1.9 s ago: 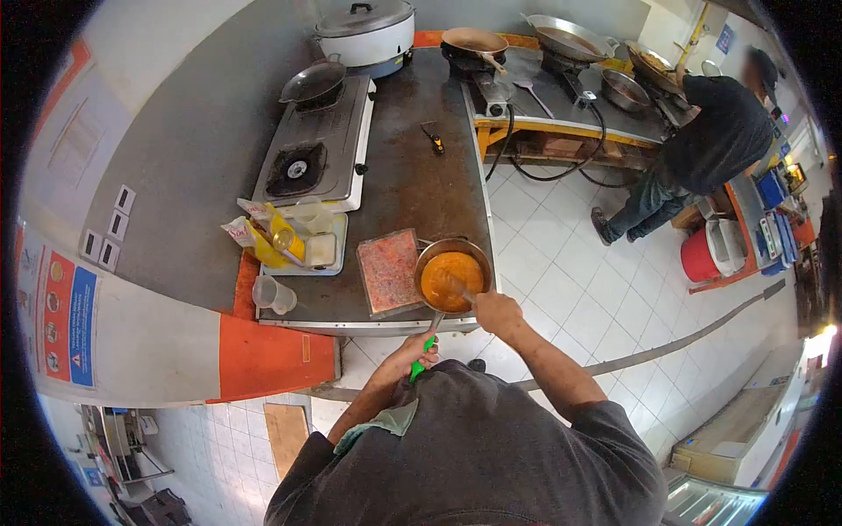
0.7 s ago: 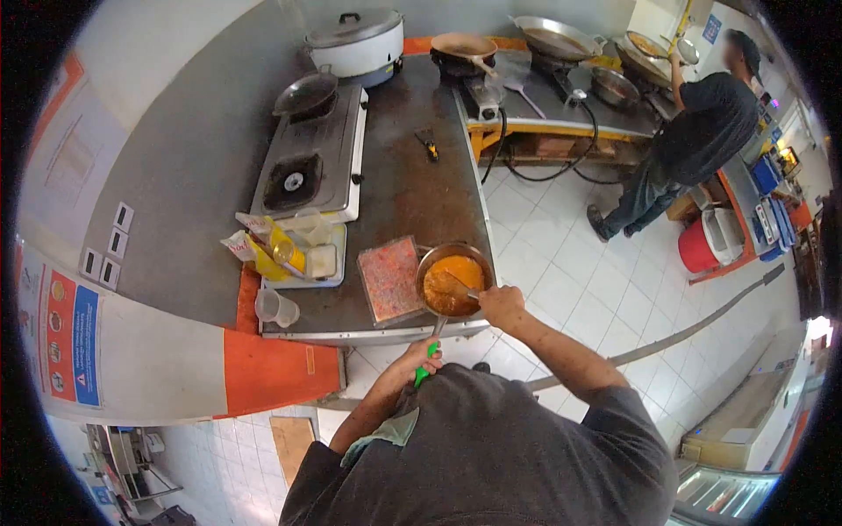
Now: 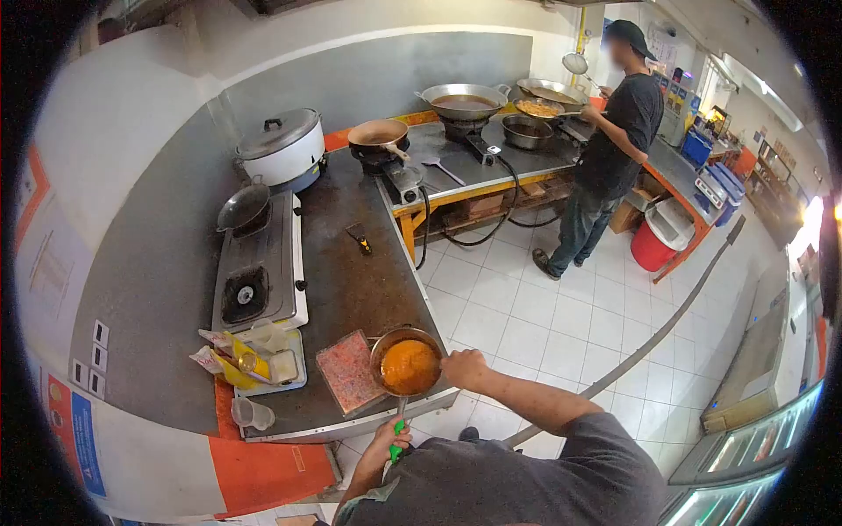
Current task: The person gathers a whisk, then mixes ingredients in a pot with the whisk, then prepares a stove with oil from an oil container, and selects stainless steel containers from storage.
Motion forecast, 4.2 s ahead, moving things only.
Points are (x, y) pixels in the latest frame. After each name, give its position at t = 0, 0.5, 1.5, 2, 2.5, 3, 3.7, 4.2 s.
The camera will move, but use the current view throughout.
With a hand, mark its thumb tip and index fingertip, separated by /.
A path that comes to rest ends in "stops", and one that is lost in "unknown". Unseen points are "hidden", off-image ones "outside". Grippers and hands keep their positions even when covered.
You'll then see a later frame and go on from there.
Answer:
metal whisk: (432, 364) (436, 363) (419, 379) (413, 355) (416, 369) (420, 361) (423, 371) (415, 375)
right hand: (449, 372)/(451, 370) (450, 368)/(452, 366) (438, 377)/(440, 375) (434, 358)/(437, 356) (438, 369)/(438, 367) (435, 372)/(437, 367) (439, 367)/(441, 364) (434, 374)/(436, 374)

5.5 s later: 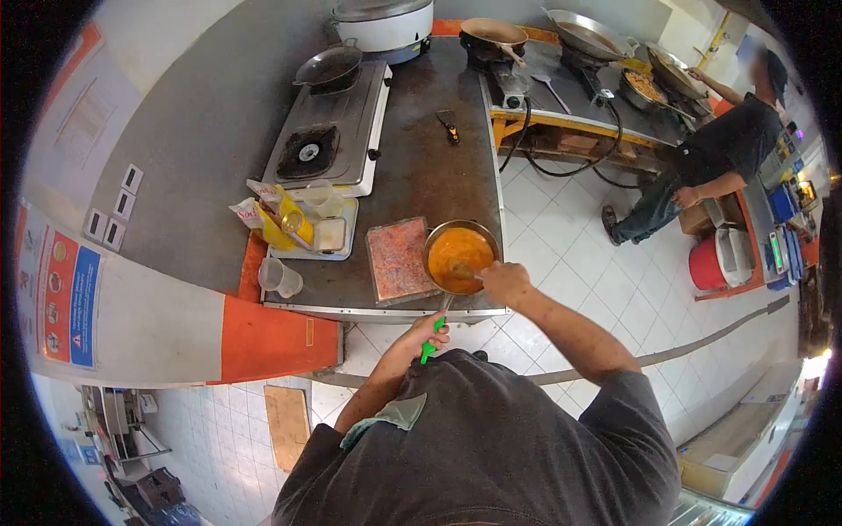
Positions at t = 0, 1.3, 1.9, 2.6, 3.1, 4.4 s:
steel saucepan with green handle: (462, 258) (458, 258) (457, 258) (459, 258) (425, 221) (285, 125)
metal whisk: (474, 274) (480, 263) (478, 276) (474, 267) (445, 242) (320, 135)
left hand: (443, 310)/(444, 323) (446, 312)/(448, 324) (444, 310)/(446, 322) (446, 307)/(449, 320) (426, 276)/(431, 287) (296, 153)/(297, 161)
right hand: (494, 283)/(494, 278) (493, 276)/(492, 264) (494, 275)/(500, 273) (486, 278)/(489, 271) (468, 262)/(456, 227) (380, 150)/(376, 161)

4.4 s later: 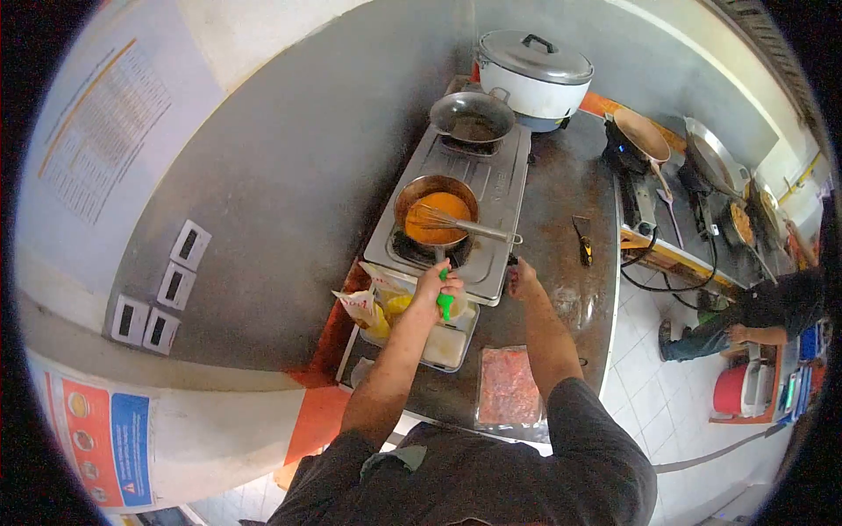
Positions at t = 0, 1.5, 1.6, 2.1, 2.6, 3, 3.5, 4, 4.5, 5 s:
right hand: (518, 255)/(511, 267) (516, 256)/(514, 258) (514, 255)/(513, 257) (520, 240)/(528, 235) (474, 235)/(481, 219) (468, 221)/(476, 212) (468, 216)/(475, 210) (466, 219)/(477, 211) (469, 221)/(474, 212) (461, 224)/(472, 211)

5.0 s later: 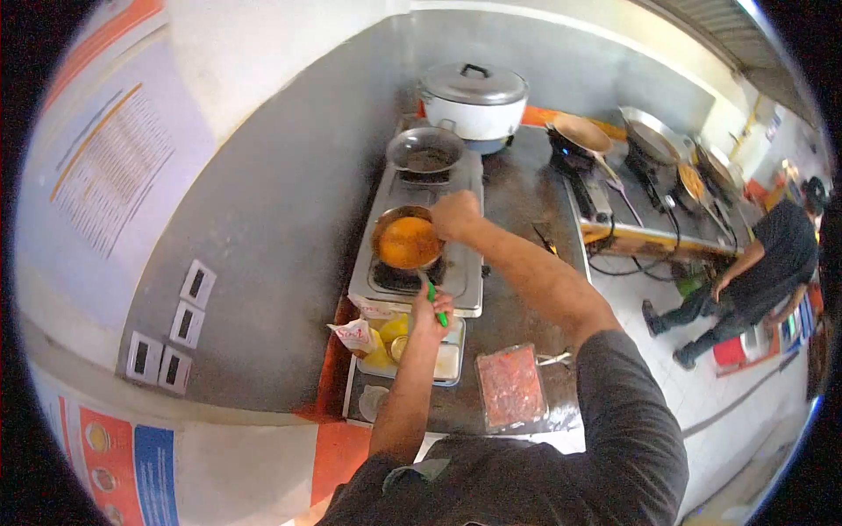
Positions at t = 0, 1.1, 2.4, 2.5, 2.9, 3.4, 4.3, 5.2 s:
steel saucepan with green handle: (408, 239) (438, 241) (473, 264) (473, 264) (440, 245) (414, 237) stops
metal whisk: (428, 239) (443, 252) (487, 267) (487, 267) (465, 258) (439, 233) (428, 243) (432, 231)
left hand: (425, 282)/(435, 288) (421, 281)/(443, 285) (453, 372)/(463, 361) (432, 351)/(442, 346) (412, 291)/(434, 299) (424, 284)/(432, 293) (428, 283)/(437, 292) (432, 281)/(441, 290)
right hand: (434, 241)/(442, 229) (455, 263)/(463, 232) (690, 396)/(690, 388) (681, 382)/(680, 375) (504, 267)/(505, 250) (446, 234)/(446, 223) (442, 232)/(440, 228) (445, 241)/(447, 231)

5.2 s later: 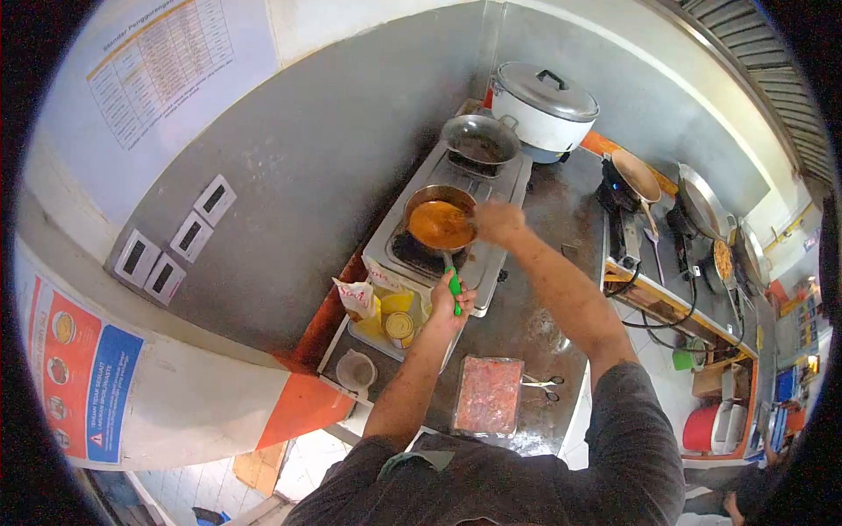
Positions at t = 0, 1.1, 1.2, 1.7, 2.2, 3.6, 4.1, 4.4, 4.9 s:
metal whisk: (466, 220) (470, 223) (475, 226) (481, 245) (524, 227) hidden hidden hidden hidden
left hand: (450, 269)/(456, 280) (445, 266)/(457, 280) (441, 267)/(460, 281) (434, 286)/(461, 294) (425, 393)/(447, 399) outside (210, 477)/(218, 478) (212, 506)/(220, 510) (135, 345)/(139, 348)
right hand: (476, 234)/(480, 224) (501, 241)/(495, 227) (504, 250)/(499, 233) (506, 270)/(505, 251) (533, 260)/(542, 250) (282, 496)/(282, 491) (192, 446)/(190, 437) (137, 379)/(135, 368) (181, 324)/(189, 323)

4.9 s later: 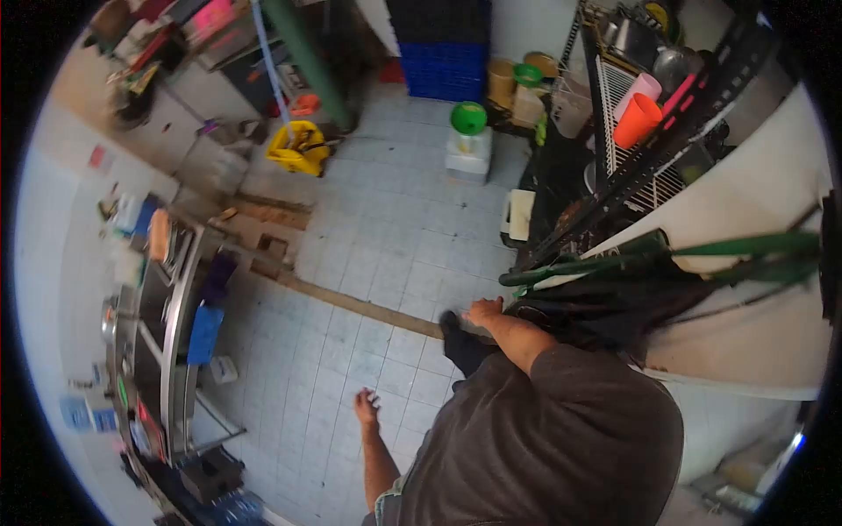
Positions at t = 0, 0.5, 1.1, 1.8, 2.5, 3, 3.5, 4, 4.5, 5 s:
black two-handled wok: hidden (598, 230) (598, 230) (579, 199) (552, 160) (433, 301) (490, 489) outside (718, 447) (756, 404)
left hand: (365, 391)/(369, 392) (350, 317)/(349, 314) (299, 199)/(301, 206) (345, 152)/(344, 158) (387, 143)/(388, 146) (396, 223)/(393, 223) (507, 425)/(501, 422) (641, 509)/(633, 508) (723, 424)/(709, 429) (756, 382)/(747, 390)
right hand: (472, 319)/(478, 311) (480, 224)/(485, 229) (580, 230)/(579, 225) (597, 235)/(601, 229) (560, 198)/(550, 193) (443, 313)/(443, 315) (478, 500)/(476, 499) outside (711, 458)/(711, 455) (753, 416)/(754, 411)

